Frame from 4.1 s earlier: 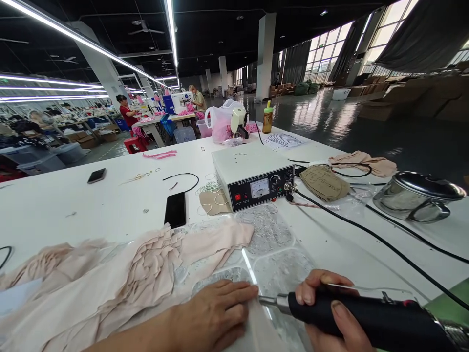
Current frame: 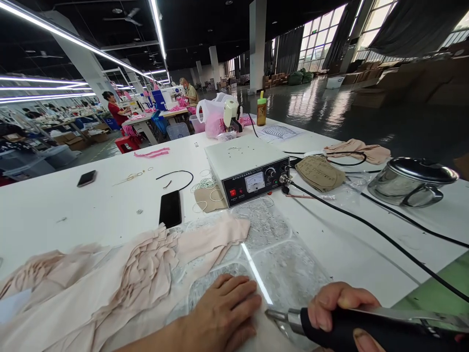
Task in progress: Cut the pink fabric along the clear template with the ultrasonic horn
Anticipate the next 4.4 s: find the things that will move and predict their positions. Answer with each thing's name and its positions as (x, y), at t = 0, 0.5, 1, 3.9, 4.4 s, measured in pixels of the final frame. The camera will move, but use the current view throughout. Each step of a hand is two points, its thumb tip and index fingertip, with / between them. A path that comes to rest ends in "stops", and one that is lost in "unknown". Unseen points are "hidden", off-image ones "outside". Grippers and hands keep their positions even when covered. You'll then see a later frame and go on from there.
black ultrasonic horn handpiece: hidden hidden (359, 314) (360, 321) (371, 326)
left hand: (256, 328)/(264, 303) (259, 333)/(265, 307) (264, 341)/(265, 308) (268, 344)/(267, 309) (264, 340)/(264, 306)

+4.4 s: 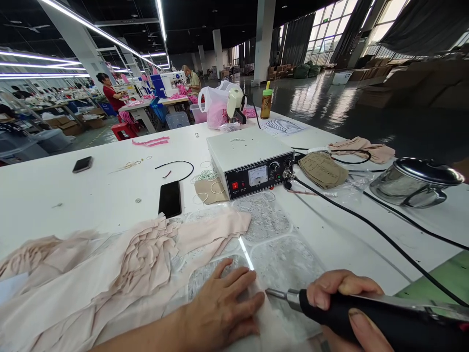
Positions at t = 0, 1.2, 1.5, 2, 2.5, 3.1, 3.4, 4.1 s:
black ultrasonic horn handpiece: (375, 321) (398, 351) (401, 351) (401, 349) (403, 346) (421, 351) outside outside
pale pink fabric piece: (265, 328) (198, 306) (197, 305) (197, 302) (197, 300) (198, 296) (198, 294) (193, 295)
left hand: (263, 328)/(263, 296) (261, 345)/(265, 316) (262, 348)/(265, 318) (261, 348)/(266, 317) (259, 341)/(267, 312) (258, 337)/(269, 306) (258, 337)/(270, 306) (251, 332)/(267, 310)
right hand: (358, 308)/(351, 302) (366, 324)/(355, 314) (375, 329)/(361, 317) (369, 324)/(356, 314) (370, 322)/(357, 309) (383, 327)/(363, 312) (383, 328)/(363, 313) (384, 331)/(363, 315)

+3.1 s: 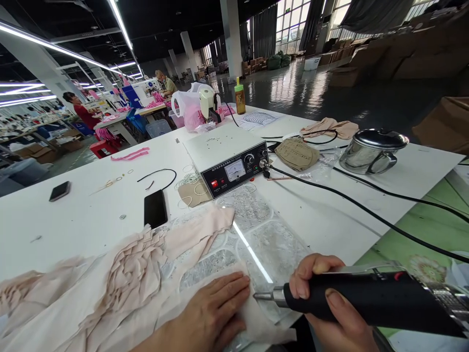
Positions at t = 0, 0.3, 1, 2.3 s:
black ultrasonic horn handpiece: (363, 298) (368, 300) (365, 301) (330, 301)
pale pink fabric piece: (185, 298) (185, 297) (182, 300) (176, 313)
left hand: (245, 323)/(254, 292) (245, 324)/(255, 292) (241, 321)/(254, 297) (248, 325)/(255, 306)
right hand: (335, 286)/(321, 277) (335, 286)/(322, 277) (335, 289)/(321, 279) (317, 287)/(315, 284)

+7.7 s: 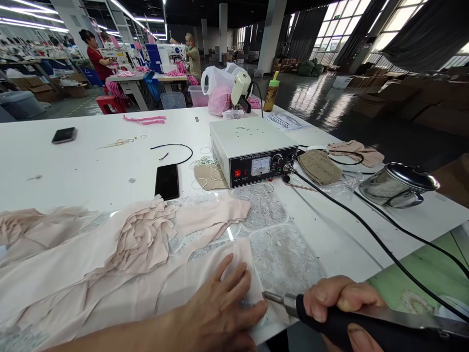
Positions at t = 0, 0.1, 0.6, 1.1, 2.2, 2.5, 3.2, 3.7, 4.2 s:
black ultrasonic horn handpiece: hidden (373, 328) (351, 283) (349, 280) (366, 321) (363, 317) (365, 319) (363, 313) (362, 307)
left hand: outside/(267, 302) (258, 351)/(268, 302) (253, 346)/(268, 304) (250, 350)/(268, 303) outside/(266, 310) outside/(266, 309) outside/(267, 309) outside/(267, 308) outside/(267, 308)

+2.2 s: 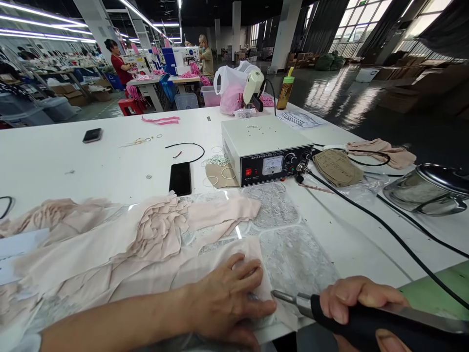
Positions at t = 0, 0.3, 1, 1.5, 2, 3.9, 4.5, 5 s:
black ultrasonic horn handpiece: (385, 330) (381, 326) (384, 328) (381, 322) (380, 315) (319, 297) stops
pale pink fabric piece: (198, 271) (198, 271) (199, 270) (198, 270) (198, 268) (182, 291) outside outside
left hand: outside/(275, 307) outside/(275, 307) outside/(275, 306) (261, 350)/(275, 306) (257, 348)/(275, 306) (221, 288)/(223, 294) outside (93, 348)/outside
right hand: (386, 323)/(369, 309) (377, 319)/(363, 305) (372, 314)/(361, 304) (365, 307)/(357, 300) (350, 294)/(347, 292) unknown

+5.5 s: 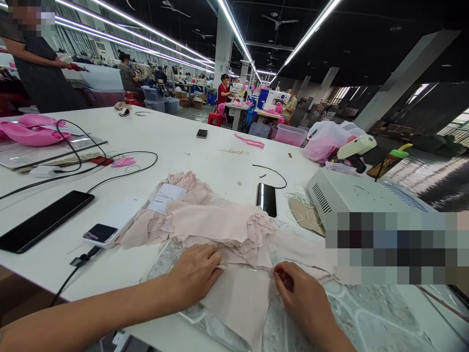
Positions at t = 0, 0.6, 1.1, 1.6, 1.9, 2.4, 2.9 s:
pale pink fabric piece: (238, 298) (237, 283) (223, 219) (226, 218) (229, 201) stops
pale pink fabric piece: (304, 251) (304, 251) (304, 251) (304, 251) (291, 244) (301, 245) (311, 254)
left hand: (217, 266)/(213, 271) (214, 261)/(211, 268) (204, 208)/(209, 204) (215, 221)/(224, 213) (260, 236)/(264, 230) (289, 246)/(291, 240) (299, 249)/(296, 257)
right hand: (275, 275)/(275, 277) (287, 269)/(285, 277) (244, 205)/(244, 198) (275, 250)/(266, 238) (319, 261)/(315, 248) (317, 261)/(312, 256) (346, 268)/(344, 259)

